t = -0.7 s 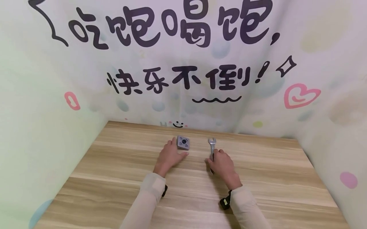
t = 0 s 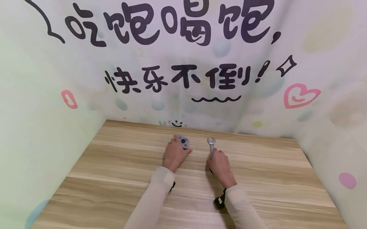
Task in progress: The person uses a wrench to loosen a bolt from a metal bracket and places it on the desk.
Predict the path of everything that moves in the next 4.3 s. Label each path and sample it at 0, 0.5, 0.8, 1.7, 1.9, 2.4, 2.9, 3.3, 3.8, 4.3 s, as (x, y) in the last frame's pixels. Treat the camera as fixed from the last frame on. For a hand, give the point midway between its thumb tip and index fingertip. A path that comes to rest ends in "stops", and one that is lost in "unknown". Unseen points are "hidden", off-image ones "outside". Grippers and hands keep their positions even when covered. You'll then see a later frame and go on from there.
silver open-end wrench: (212, 150) (211, 150) (211, 150) (213, 151) (212, 151) (212, 147) (205, 148) (203, 149) (202, 149) (205, 147)
right hand: (211, 157) (209, 159) (211, 159) (213, 153) (213, 152) (209, 145) (201, 146) stops

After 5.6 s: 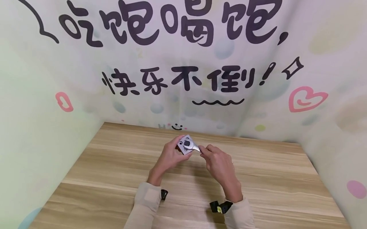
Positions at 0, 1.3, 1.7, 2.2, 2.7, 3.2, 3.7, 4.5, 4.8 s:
silver open-end wrench: (202, 151) (207, 148) (202, 151) (202, 151) (206, 149) (210, 148) (205, 149) (202, 155) (205, 154)
right hand: (198, 151) (204, 147) (199, 148) (197, 150) (202, 148) (205, 146) (202, 149) (198, 155) (201, 152)

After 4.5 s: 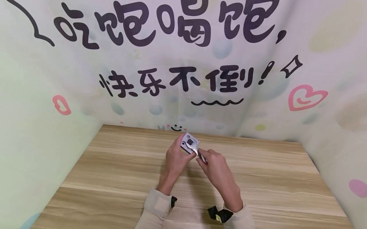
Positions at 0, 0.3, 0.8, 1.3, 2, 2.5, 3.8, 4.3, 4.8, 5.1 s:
silver open-end wrench: (201, 156) (204, 155) (209, 151) (208, 151) (202, 157) (204, 156) (226, 151) (230, 157) (228, 161) (228, 161)
right hand: (197, 157) (201, 153) (207, 151) (206, 150) (199, 154) (201, 153) (225, 150) (228, 159) (226, 161) (226, 162)

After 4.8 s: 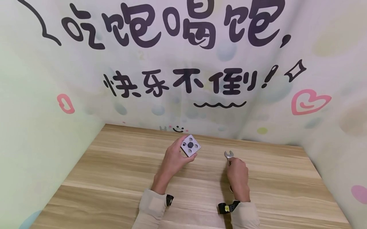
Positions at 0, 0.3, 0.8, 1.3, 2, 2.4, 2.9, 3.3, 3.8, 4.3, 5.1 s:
silver open-end wrench: (230, 163) (230, 163) (230, 164) (230, 167) (230, 172) stops
square metal bracket: (190, 146) (190, 146) (191, 146) (195, 149) stops
black hex bolt: (190, 145) (190, 145) (191, 145) (195, 147) (200, 149) stops
left hand: (192, 145) (192, 145) (192, 146) (196, 148) (199, 151) stops
right hand: (227, 163) (228, 164) (228, 155) (206, 145) (198, 150) (197, 149) (197, 148) (197, 146) (198, 150) (197, 148) (197, 147)

